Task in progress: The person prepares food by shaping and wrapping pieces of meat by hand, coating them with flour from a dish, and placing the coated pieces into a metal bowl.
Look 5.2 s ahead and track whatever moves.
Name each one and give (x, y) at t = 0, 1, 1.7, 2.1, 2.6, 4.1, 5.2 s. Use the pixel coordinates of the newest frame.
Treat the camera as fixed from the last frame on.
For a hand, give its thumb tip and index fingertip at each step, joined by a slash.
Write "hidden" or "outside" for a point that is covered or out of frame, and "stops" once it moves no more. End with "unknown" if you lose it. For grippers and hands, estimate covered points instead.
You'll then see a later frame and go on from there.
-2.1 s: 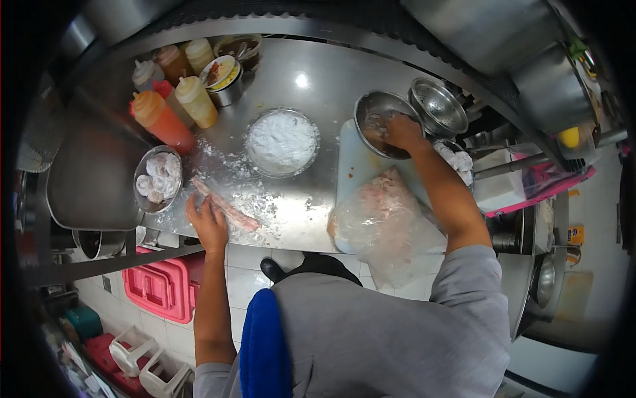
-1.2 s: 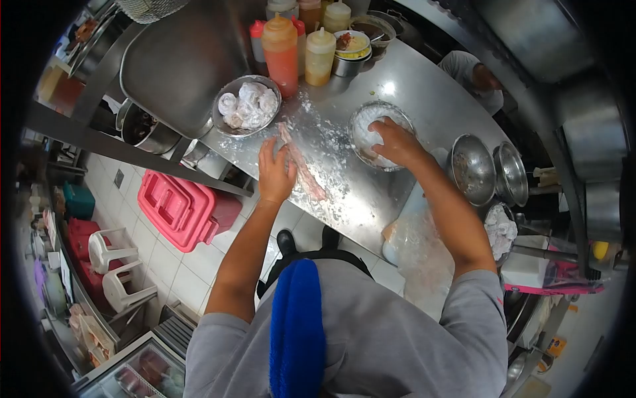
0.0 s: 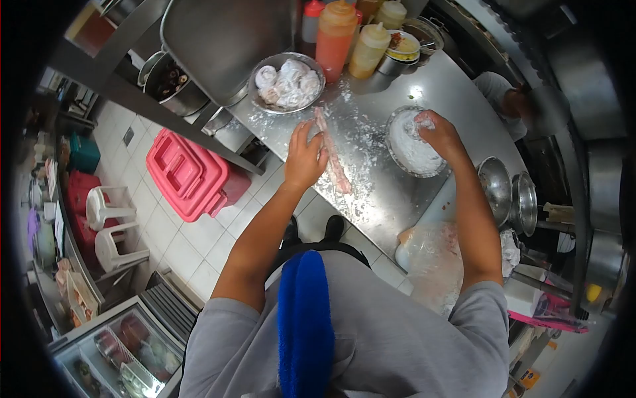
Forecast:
pink bacon strip: (332, 152) (331, 154) (330, 154) (328, 149) (329, 146) (327, 133) (337, 162)
small raw shrimp: (422, 124) (347, 187) (340, 178) (338, 157) (339, 157) (338, 132) (348, 174)
left hand: (322, 149)/(321, 135) (328, 169)/(331, 157) (326, 168)/(329, 160) (322, 165)/(326, 155) (324, 153)/(329, 147) (327, 159)/(330, 148) (339, 177)/(339, 162)
right hand: (419, 131)/(418, 122) (354, 203)/(350, 189) (349, 190)/(348, 182) (345, 159)/(342, 147) (350, 162)/(348, 155) (337, 132)/(335, 125) (350, 180)/(344, 166)

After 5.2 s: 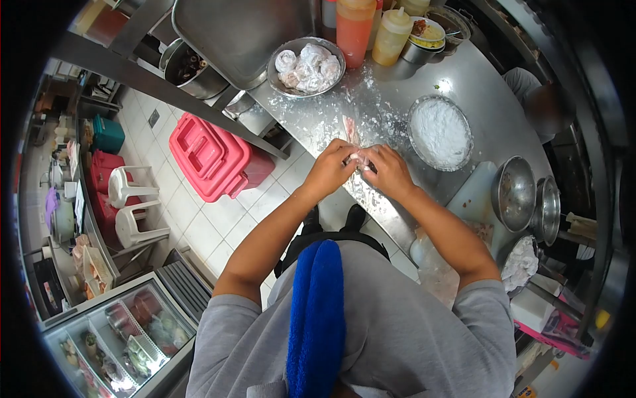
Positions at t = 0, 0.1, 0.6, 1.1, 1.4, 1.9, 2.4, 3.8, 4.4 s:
small raw shrimp: (366, 162) (365, 162) (370, 149) hidden hidden hidden hidden hidden hidden
left hand: (357, 165)/(357, 149) (352, 163)/(353, 146) (351, 165)/(357, 148) (353, 154)/(354, 139) (353, 150)/(350, 135) (348, 153)/(350, 132) (354, 153)/(355, 135) (351, 157)/(357, 147) (352, 147)/(354, 133)
right hand: (368, 168)/(362, 153) (367, 167)/(363, 152) (364, 158)/(362, 146) (368, 160)/(362, 138) (363, 158)/(356, 142) (361, 150)/(356, 132) (432, 133)/(430, 123) (375, 102)/(372, 97) (361, 159)/(357, 140)

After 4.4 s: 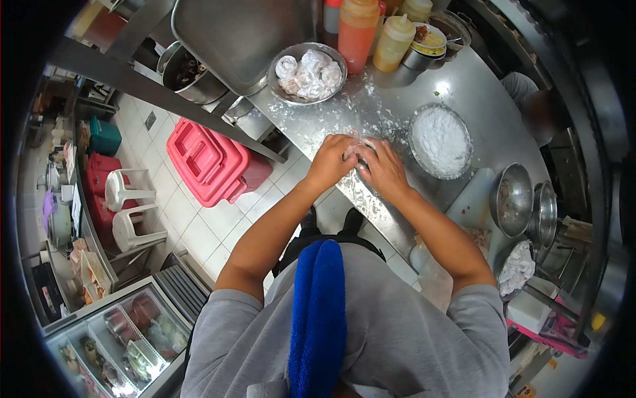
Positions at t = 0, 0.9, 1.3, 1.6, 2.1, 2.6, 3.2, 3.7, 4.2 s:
pink bacon strip: (356, 151) (355, 137) (348, 129) (346, 129) (329, 137) (325, 140) (324, 147) (333, 157) (336, 160)
left hand: (354, 155)/(355, 141) (347, 149)/(353, 131) (348, 138)/(348, 120) (336, 128)/(330, 112) (304, 118)/(331, 117) (301, 122)/(329, 123) (295, 127)/(338, 129) (307, 133)/(346, 144) (314, 136)/(349, 141)
right hand: (363, 167)/(359, 149) (359, 141)/(355, 124) (358, 146)/(350, 126) (354, 138)/(347, 119) (333, 130)/(325, 130) (330, 161)/(325, 138) (335, 161)/(334, 122) (337, 170)/(328, 142) (336, 173)/(332, 148)

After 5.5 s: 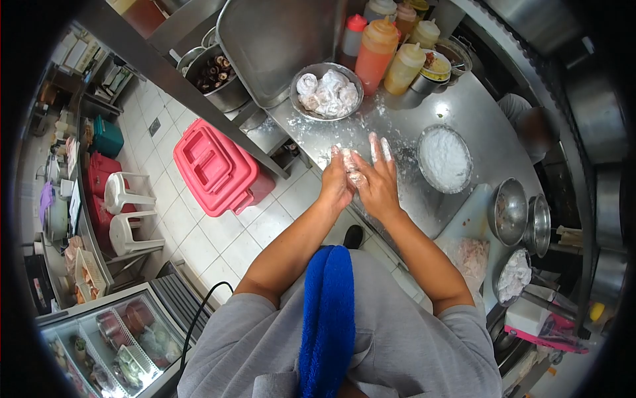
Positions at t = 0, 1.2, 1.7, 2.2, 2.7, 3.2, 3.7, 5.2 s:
pink bacon strip: (351, 165) (356, 163) (364, 164) (415, 150) (425, 156) (433, 161) (432, 158) (443, 157)
left hand: (332, 147)/(354, 153) (331, 145)/(364, 151) (342, 147)/(369, 153) (424, 150)/(425, 145) (434, 172)/(447, 159) (360, 153)/(366, 141) (356, 156)/(358, 143) (357, 156)/(358, 145)
right hand: (356, 173)/(354, 154) (378, 165)/(378, 155) (372, 162)/(385, 145) (458, 151)/(460, 144) (454, 169)/(453, 159) (452, 159)/(448, 154) (442, 172)/(443, 154) (441, 167)/(442, 149)

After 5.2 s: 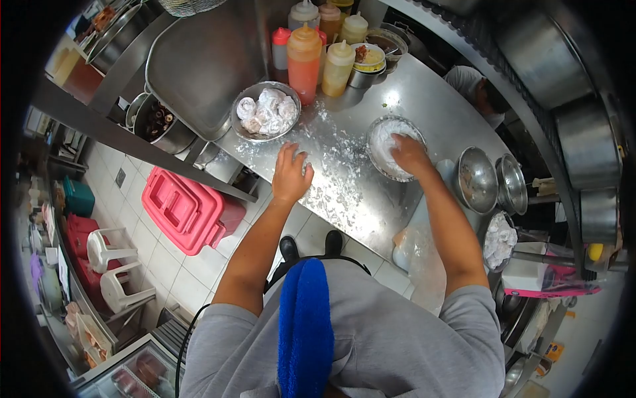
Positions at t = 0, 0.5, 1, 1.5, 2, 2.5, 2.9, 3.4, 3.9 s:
pink bacon strip: (394, 145) (390, 149) (391, 153) (396, 154) (391, 160) (391, 159) (397, 152) (395, 157) (391, 162)
right hand: (394, 155)/(391, 138) (395, 158)/(393, 140) (390, 162)/(387, 142) (396, 161)/(394, 143) (394, 171)/(393, 147) (391, 170)/(392, 151) (395, 167)/(396, 142) (397, 170)/(400, 148) (391, 173)/(391, 150)

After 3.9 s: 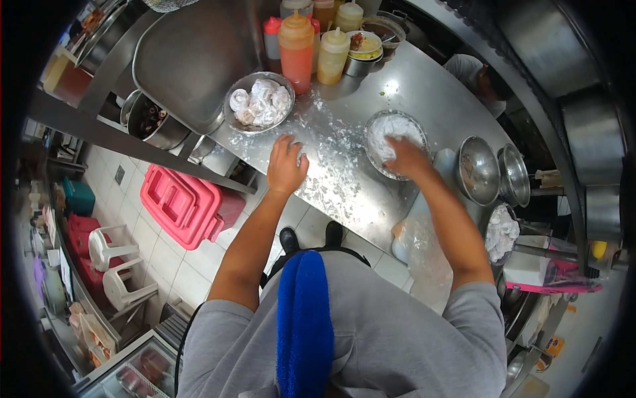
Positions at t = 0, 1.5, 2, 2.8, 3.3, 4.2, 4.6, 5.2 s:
pink bacon strip: (390, 151) (307, 82) hidden hidden hidden hidden hidden hidden
clear plastic bag of bacon: (425, 252) (425, 252) (425, 252) (439, 241) (445, 249) (451, 255) (444, 248) (467, 270)
left hand: (302, 156)/(300, 145) (302, 159)/(301, 147) (396, 246)/(405, 221) (459, 291)/(464, 286) (465, 262)/(468, 258) (466, 266)/(468, 262) (460, 257)/(462, 254) (467, 261)/(470, 255)
right hand: (389, 163)/(389, 139) (309, 96)/(300, 75) (493, 299)/(493, 287) (436, 260)/(444, 250) (452, 278)/(451, 269) (453, 256)/(458, 248) (434, 252)/(439, 240) (469, 273)/(472, 270)

